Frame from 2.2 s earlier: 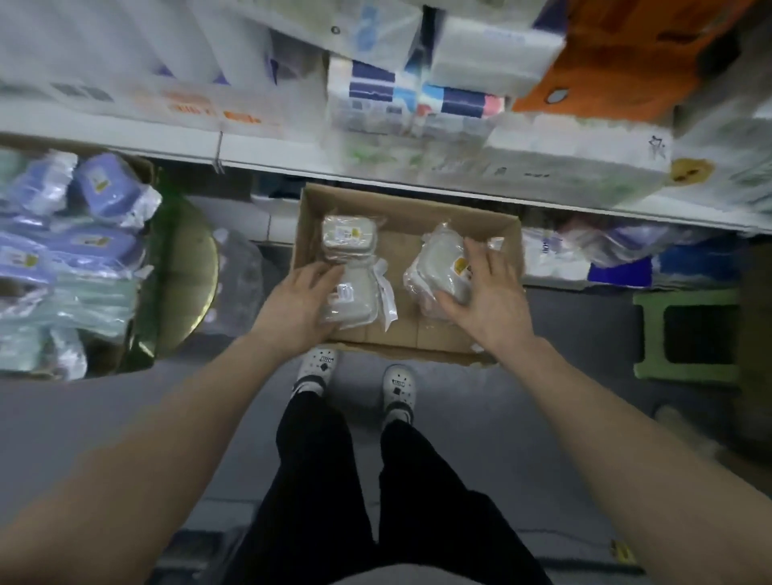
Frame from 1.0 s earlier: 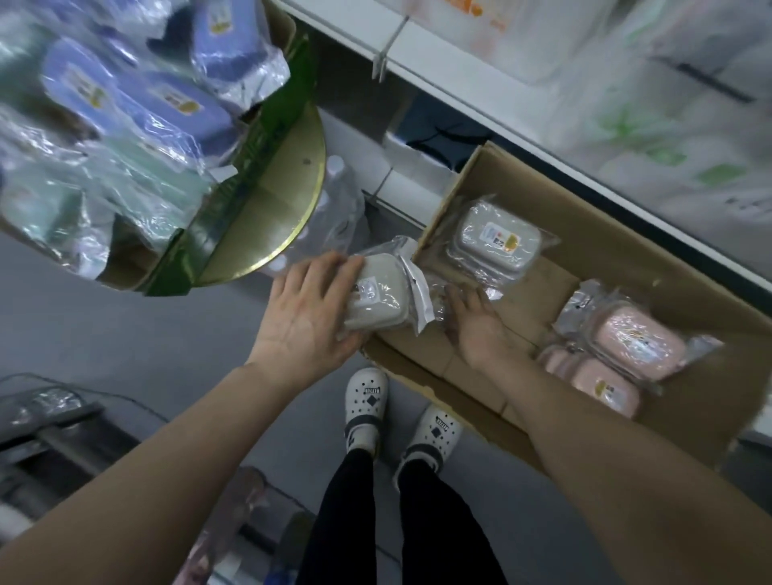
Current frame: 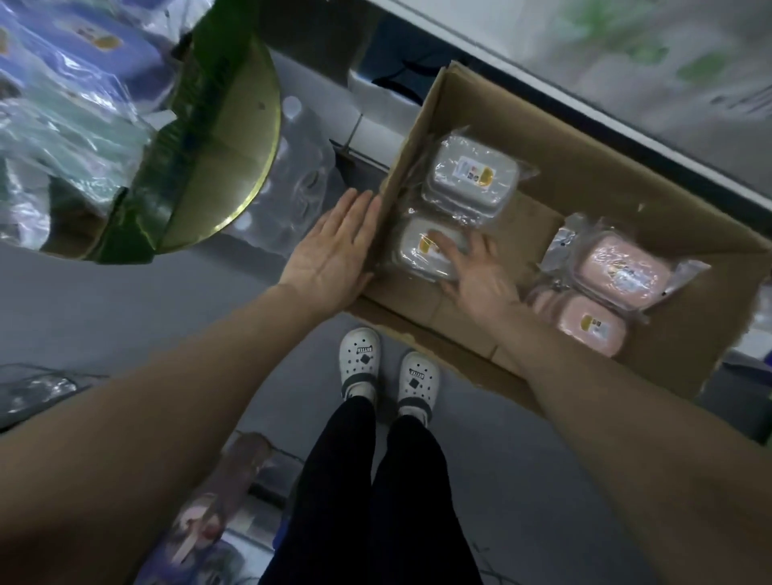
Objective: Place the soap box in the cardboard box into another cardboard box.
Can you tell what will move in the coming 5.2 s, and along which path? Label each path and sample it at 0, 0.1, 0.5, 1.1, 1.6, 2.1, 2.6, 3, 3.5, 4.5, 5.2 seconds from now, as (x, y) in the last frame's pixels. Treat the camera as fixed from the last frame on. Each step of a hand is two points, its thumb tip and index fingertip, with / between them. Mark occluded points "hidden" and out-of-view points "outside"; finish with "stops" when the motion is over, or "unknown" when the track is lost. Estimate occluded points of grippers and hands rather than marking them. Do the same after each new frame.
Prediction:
right hand: (447, 282)/(435, 232) (440, 276)/(426, 228) (457, 264)/(459, 206) unknown

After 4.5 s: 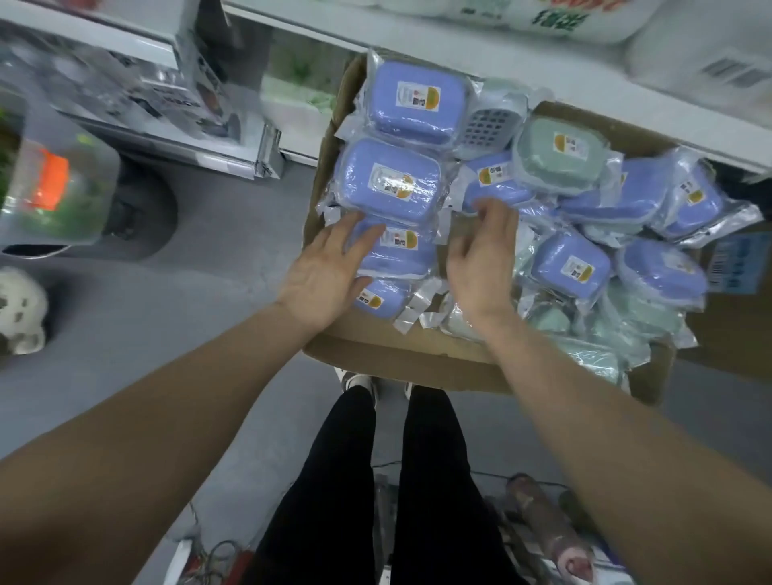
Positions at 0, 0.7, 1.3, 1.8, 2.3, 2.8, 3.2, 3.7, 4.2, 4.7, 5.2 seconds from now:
small blue soap box: (380, 297) (365, 316) (374, 271) (364, 275) (342, 263) (342, 263) (342, 263) (342, 263) (342, 263) (342, 263) hidden
blue wrapped soap box: (569, 265) (569, 265) (569, 265) (569, 265) (569, 265) (555, 261) (625, 226) (639, 215) (619, 217) (385, 276) (388, 275)
small blue soap box: hidden hidden hidden hidden hidden hidden (553, 259) (555, 269) (494, 309) (371, 335) (373, 337)
green soap box with white slotted base: (522, 247) (522, 247) (522, 247) (522, 247) (500, 256) (493, 250) (489, 255) (484, 262) stops
left hand: (362, 279)/(373, 229) (348, 265)/(359, 244) (347, 285)/(364, 246) (352, 290)/(367, 252) (407, 296)/(430, 259) (493, 297)/(524, 258) (504, 282)/(503, 251) (540, 287)/(549, 231) (461, 356)/(475, 272) (318, 361)/(357, 320) (374, 284)/(379, 239)
right hand: (465, 236)/(473, 210) (388, 317)/(404, 315) (399, 299)/(404, 272) (403, 266)/(397, 249) (534, 274)/(538, 244) (557, 297)/(583, 235) (613, 257)/(663, 213) (620, 240)/(676, 197) (597, 253)/(661, 198) (396, 315)/(399, 245) (410, 294)/(410, 244)

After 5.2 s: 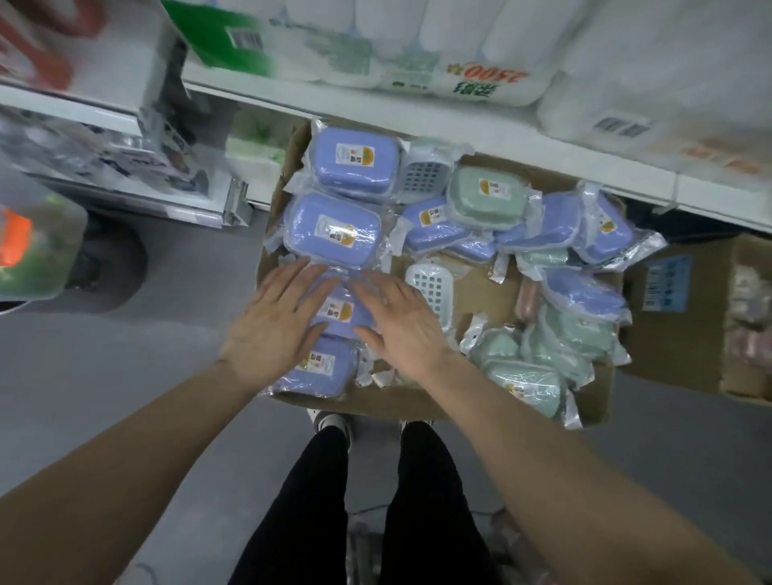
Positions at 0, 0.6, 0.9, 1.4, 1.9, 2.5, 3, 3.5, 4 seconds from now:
blue wrapped soap box: (338, 310) (336, 286) stops
blue wrapped soap box: (434, 223) (451, 232) (446, 238) (476, 273) (334, 339) (325, 328) (297, 325) stops
blue wrapped soap box: (543, 222) (536, 224) (524, 230) (549, 227) (446, 246) (346, 182) (363, 215) stops
small blue soap box: (474, 247) (474, 247) (474, 247) (474, 247) (474, 247) (474, 247) (474, 247) (474, 247) (489, 278)
green wrapped soap box: (487, 197) (487, 197) (487, 197) (487, 197) (487, 197) (487, 197) (487, 197) (487, 194) (484, 223)
left hand: (323, 320)/(325, 278) (447, 243)/(439, 188) (437, 255)/(432, 195) (483, 299)/(453, 251) (299, 374)/(322, 313) (331, 363)/(313, 294) (414, 293)/(417, 250) (457, 268)/(468, 232) (477, 300)/(472, 255)
right hand: (359, 327)/(357, 281) (544, 259)/(557, 196) (553, 253)/(546, 199) (568, 265)/(582, 209) (447, 282)/(467, 234) (356, 221)/(353, 168) (503, 238)/(509, 200) (503, 212)/(503, 173) (509, 239)/(500, 209)

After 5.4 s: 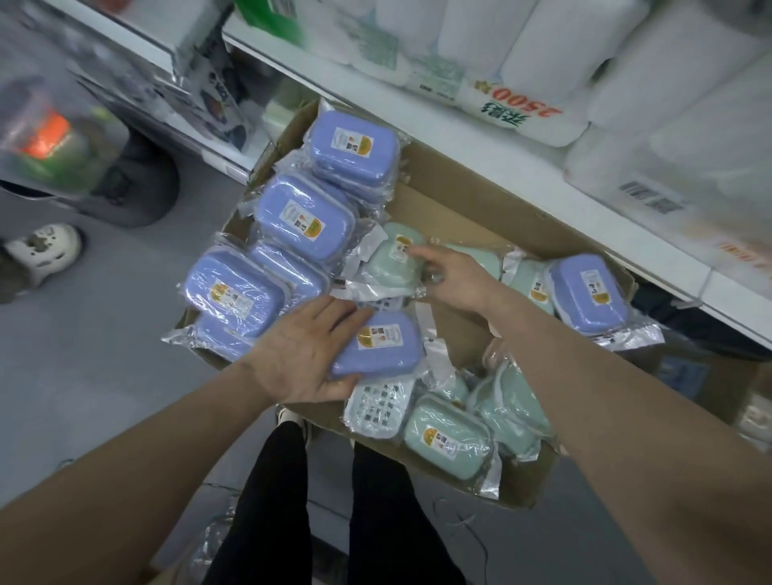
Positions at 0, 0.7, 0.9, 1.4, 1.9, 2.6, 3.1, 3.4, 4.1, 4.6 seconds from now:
small blue soap box: (376, 344) (406, 256) (397, 240) (363, 217) (394, 241) (418, 226) stops
green wrapped soap box: (473, 262) (501, 251) (503, 264) (506, 288) stops
green wrapped soap box: (393, 257) (412, 269) (419, 273) (408, 242) (487, 246) (502, 253) (475, 256) stops
green soap box with white slotted base: (380, 403) (380, 403) (380, 403) (380, 403) (380, 403) (380, 403) (386, 397) (396, 370) (433, 361) (442, 366)
beige wrapped soap box: (361, 382) (361, 382) (361, 382) (361, 382) (361, 382) (361, 382) (361, 382) (361, 382) (361, 382) (379, 389)
left hand: (359, 369)/(357, 308) (402, 285)/(369, 232) (397, 269)/(357, 218) (367, 244)/(327, 203) (393, 271)/(358, 225) (429, 270)/(409, 221) (382, 398)/(383, 350) (360, 365)/(383, 338) (383, 378)/(387, 337) (341, 389)/(390, 351)
right hand: (423, 293)/(409, 253) (487, 278)/(518, 230) (487, 279)/(518, 253) (378, 267)/(418, 230) (511, 269)/(499, 245) (525, 277)/(522, 259) (448, 329)/(437, 310) (432, 339)/(424, 352) (470, 363)/(459, 344) (427, 391)/(485, 353)

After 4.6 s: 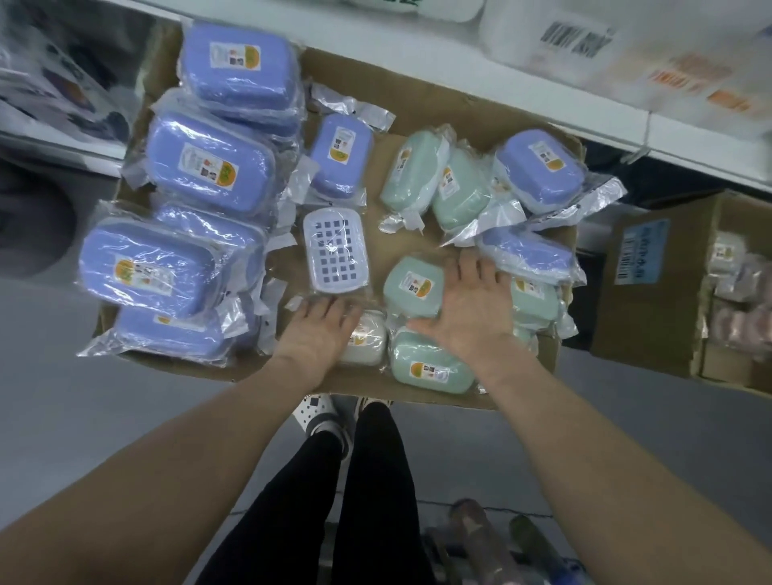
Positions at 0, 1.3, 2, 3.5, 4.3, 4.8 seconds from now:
green wrapped soap box: (414, 172) (414, 172) (414, 172) (414, 172) (414, 172) (429, 157)
green soap box with white slotted base: (416, 287) (485, 142) (485, 142) (485, 142) (491, 129) (492, 136)
beige wrapped soap box: (358, 338) hidden hidden (407, 273) stops
blue wrapped soap box: (539, 168) (539, 168) (538, 181) (322, 291) (315, 330) (315, 330)
blue wrapped soap box: (528, 252) (528, 252) (528, 252) (378, 177) (336, 187) (336, 187)
left hand: (317, 352)/(358, 294) (503, 210)/(475, 169) (520, 176)/(579, 155) (349, 305)/(295, 246) (386, 290)/(372, 242) (450, 195)/(412, 131)
right hand: (409, 319)/(456, 260) (592, 170)/(587, 150) (593, 210)/(590, 172) (374, 197)/(400, 142) (491, 185)/(492, 146) (505, 166)/(530, 142)

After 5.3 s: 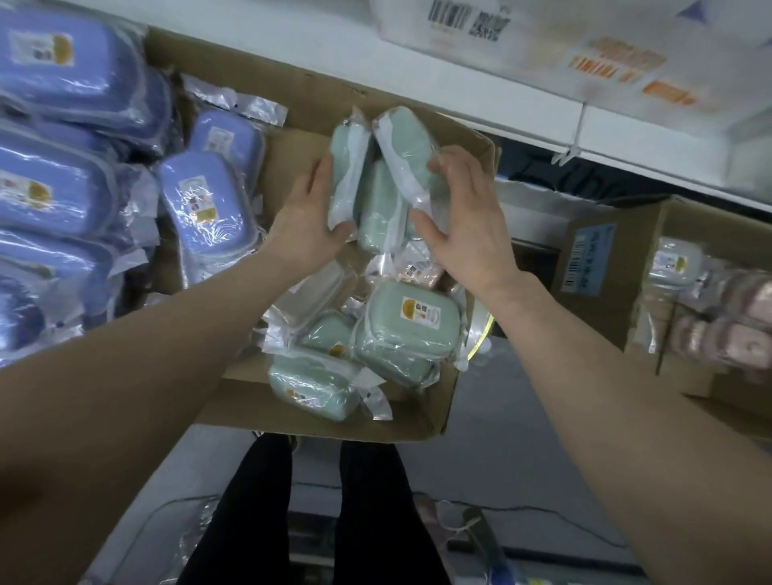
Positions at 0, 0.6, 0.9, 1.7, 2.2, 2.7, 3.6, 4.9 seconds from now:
green wrapped soap box: (380, 205) (380, 205) (380, 205) (315, 192) (304, 161) stops
green wrapped soap box: (346, 169) (301, 167) (303, 152) (303, 152) (303, 152) (303, 152) (303, 152) hidden
green soap box with white slotted base: (409, 153) (364, 183) stops
beige wrapped soap box: (308, 293) (308, 293) (308, 293) (308, 293) (308, 293) (310, 279) (306, 264) (771, 377)
green wrapped soap box: (413, 318) (365, 245) (348, 97) (439, 162) stops
pink wrapped soap box: (416, 265) (416, 265) (416, 265) (416, 265) (416, 265) (416, 265) (401, 270) outside
left hand: (353, 222)/(325, 155) (301, 243)/(289, 181) (301, 249)/(280, 181) (263, 164)/(259, 172) (260, 177)/(245, 158) (289, 266)/(278, 215) (304, 312)/(277, 241) outside
right hand: (419, 213)/(434, 174) (348, 277)/(380, 204) (328, 122)/(374, 63) (341, 218)/(345, 151) (301, 131)/(312, 97) (382, 166)/(361, 128) (393, 239)/(408, 256) outside

